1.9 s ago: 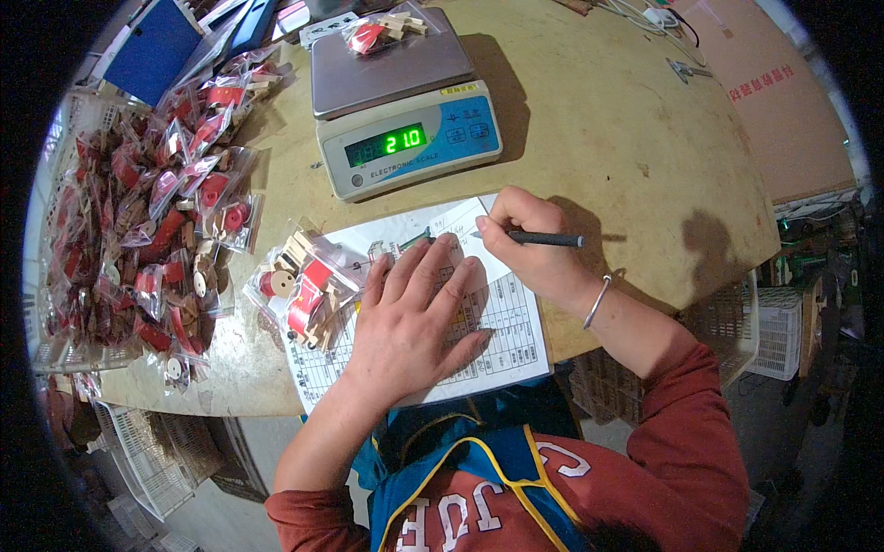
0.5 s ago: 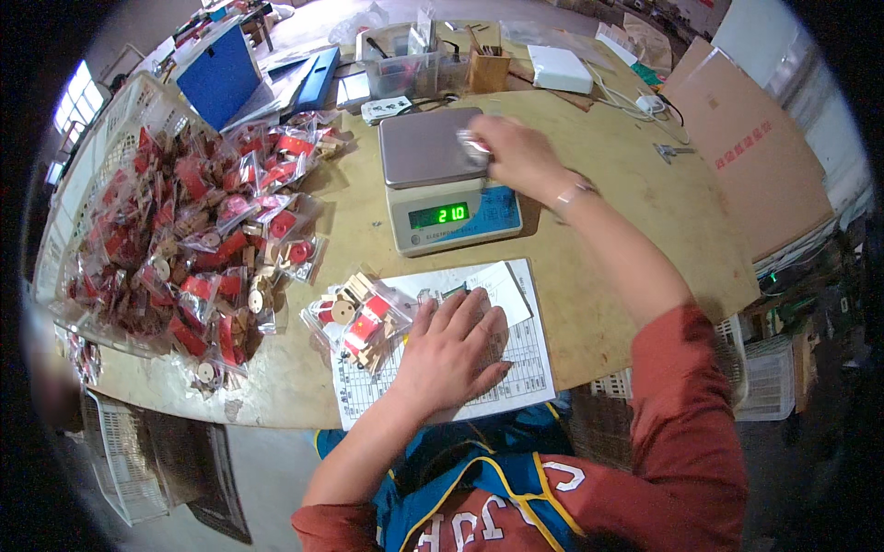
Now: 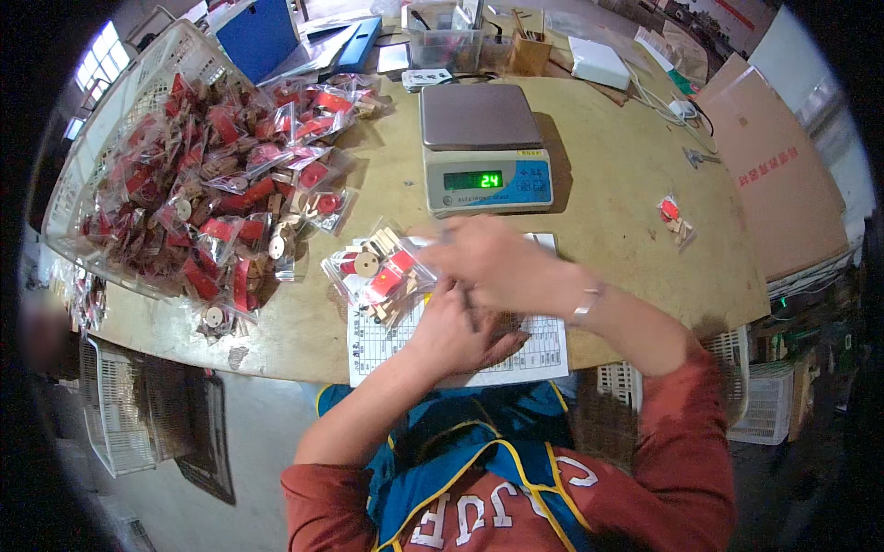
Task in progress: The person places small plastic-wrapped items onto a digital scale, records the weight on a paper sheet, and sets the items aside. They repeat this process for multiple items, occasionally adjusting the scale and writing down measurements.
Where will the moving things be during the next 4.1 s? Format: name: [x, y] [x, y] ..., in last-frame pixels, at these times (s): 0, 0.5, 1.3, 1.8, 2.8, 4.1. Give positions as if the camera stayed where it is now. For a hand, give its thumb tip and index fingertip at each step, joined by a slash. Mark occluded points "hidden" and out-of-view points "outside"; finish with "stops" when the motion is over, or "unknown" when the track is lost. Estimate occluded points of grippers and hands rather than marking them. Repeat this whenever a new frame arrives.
black pen: hidden [507, 129] [586, 123] [507, 114] [402, 271] [633, 180]
bag of red and wooden parts: [394, 277] [473, 115] [485, 112] [481, 112] [661, 204] [661, 204]
bag of red and wooden parts: [362, 264] [362, 264] [362, 264] [362, 264] [361, 264] [496, 109]
right hand: [460, 276]/[436, 255] [478, 132]/[481, 110] [564, 99]/[569, 93] [489, 105]/[501, 84] [408, 253]/[381, 235] [612, 148]/[617, 148]

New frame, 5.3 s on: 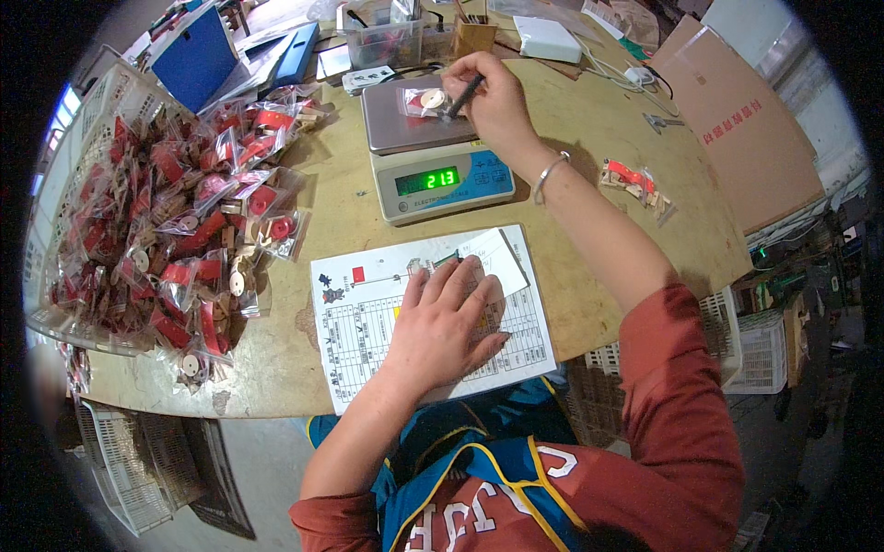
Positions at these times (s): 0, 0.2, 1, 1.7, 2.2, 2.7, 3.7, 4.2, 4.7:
black pen: [466, 95] [430, 94] [609, 242] [542, 256] [547, 256] [549, 257] [567, 243] [608, 225] [731, 285]
bag of red and wooden parts: [428, 102] [419, 103] [620, 214] stops
left hand: [500, 336]/[489, 281] [499, 336]/[487, 281] [495, 340]/[485, 277] [506, 337]/[497, 277] [506, 340]/[497, 275] [506, 337]/[498, 277] [503, 340]/[494, 276] [478, 328]/[482, 268] [422, 324]/[439, 276]
right hand: [446, 82]/[450, 75] [421, 94]/[427, 70] [572, 227]/[554, 240] [504, 254]/[506, 255] [509, 255]/[510, 256] [511, 254]/[511, 255] [523, 245]/[523, 252] [589, 191]/[591, 172] [726, 263]/[728, 262]

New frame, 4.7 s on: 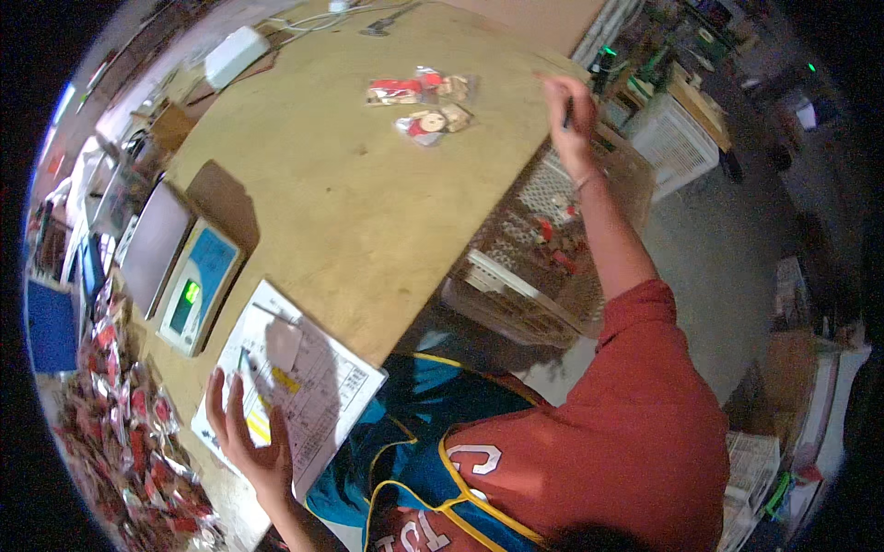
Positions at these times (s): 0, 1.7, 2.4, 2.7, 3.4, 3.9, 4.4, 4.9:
black pen: [568, 113] [406, 82] [242, 136] [173, 173] [232, 84] [145, 163] [156, 178] [165, 191]
bag of red and wooden parts: hidden [292, 86] [204, 182] [150, 234] [155, 245] stops
bag of red and wooden parts: hidden [358, 63] [227, 132] [160, 181] [200, 101] [127, 180] [141, 183] [156, 221]
left hand: [269, 411]/[237, 376] [289, 406]/[261, 384] [289, 403]/[262, 384] stops
right hand: [543, 96]/[546, 93] [344, 100]/[330, 93] [212, 153]/[212, 157] [152, 199]/[157, 202] [188, 110]/[188, 125] [112, 196]/[119, 203] [132, 197]/[137, 193] [142, 218]/[156, 205]

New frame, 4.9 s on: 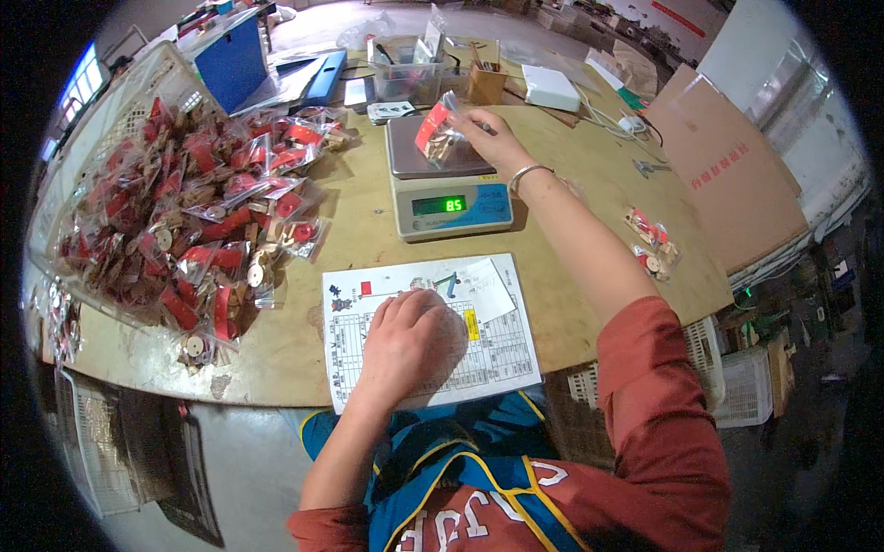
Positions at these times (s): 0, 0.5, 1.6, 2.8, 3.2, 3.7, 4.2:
black pen: [483, 127] [565, 126] [435, 131] [566, 188] [656, 247] [714, 310] hidden
bag of red and wooden parts: [641, 224] [641, 224] [641, 224] [641, 224] [690, 253] hidden hidden
bag of red and wooden parts: [450, 146] [450, 146] [450, 146] [619, 206] hidden hidden hidden
bag of red and wooden parts: [439, 130] [440, 135] [421, 142] [554, 189] [641, 242] [707, 291] hidden
left hand: [440, 337]/[439, 307] [441, 337]/[440, 311] [442, 336]/[437, 310] [431, 343]/[432, 314] [422, 341]/[424, 310] [417, 340]/[418, 309] [438, 344]/[439, 310]
right hand: [455, 119]/[460, 124] [543, 108]/[540, 112] [420, 120]/[425, 106] [554, 190]/[567, 178] [638, 242]/[656, 241] [711, 306]/[720, 298] [722, 327]/[724, 325]

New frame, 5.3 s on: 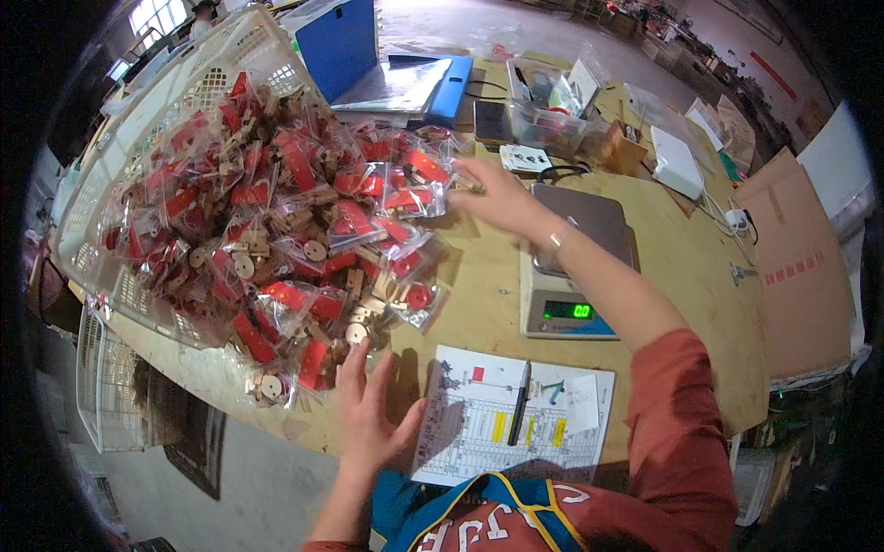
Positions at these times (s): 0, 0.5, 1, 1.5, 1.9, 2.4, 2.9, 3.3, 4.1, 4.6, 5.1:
bag of red and wooden parts: hidden hidden [451, 174] [575, 217] [620, 241] [620, 241] [608, 227] [705, 320] [713, 321] stops
bag of red and wooden parts: [427, 166] [423, 187] [492, 175] [613, 226] [662, 269] [534, 281] [549, 230] [571, 230] [577, 240] [667, 284] [683, 328]
bag of red and wooden parts: hidden hidden [492, 260] [492, 260] [492, 260] hidden hidden hidden hidden [474, 185] [580, 220]
left hand: [418, 403]/[389, 356] [439, 408]/[403, 349] [472, 410]/[450, 360] [491, 435]/[479, 384] [516, 432]/[501, 372] [510, 308]/[513, 295] [531, 223]/[528, 230] [517, 201]/[500, 189] [469, 279]/[480, 230] [461, 216]/[473, 193] [544, 234]/[557, 175]
right hand: [451, 198]/[456, 164] [412, 210]/[413, 176] [461, 195]/[475, 168] [600, 230]/[605, 204] [659, 248]/[655, 228] [585, 238]/[572, 219] [618, 242]/[620, 223] [716, 312]/[730, 296] [612, 247]/[591, 225] [676, 291]/[669, 273] [690, 331]/[697, 308]

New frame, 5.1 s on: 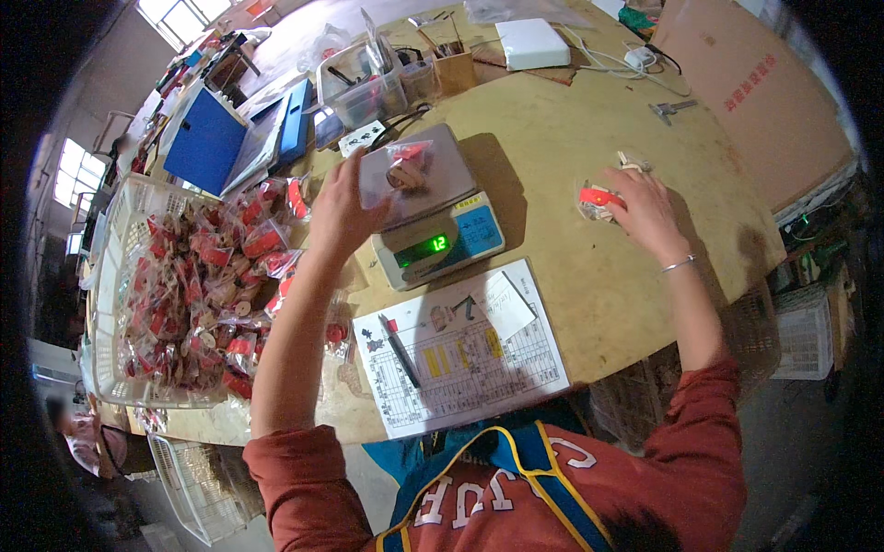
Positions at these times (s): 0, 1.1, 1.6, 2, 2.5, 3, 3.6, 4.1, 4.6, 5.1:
bag of red and wooden parts: [407, 166] [400, 169] [579, 171] stops
bag of red and wooden parts: hidden [324, 240] [329, 190] [409, 168] [409, 168] [406, 170] [556, 175] [552, 191] stops
bag of red and wooden parts: hidden hidden hidden [366, 260] [373, 281] [336, 278] [407, 181] stops
left hand: [381, 198]/[360, 146] [336, 258]/[326, 246] [324, 172]/[325, 175] [357, 168]/[345, 140] [363, 289]/[364, 255] [319, 283]/[313, 265] [394, 201]/[375, 191] [317, 336]/[298, 284] [324, 330]/[330, 308] [275, 309]/[270, 296]
right hand: [613, 200]/[609, 172] [411, 189]/[397, 174] [595, 198]/[588, 163] [590, 217]/[588, 180] [533, 209]/[521, 176] [433, 178]/[421, 151] [565, 186]/[558, 166] [578, 184]/[577, 155] [411, 190]/[397, 163] [418, 175]/[410, 149]

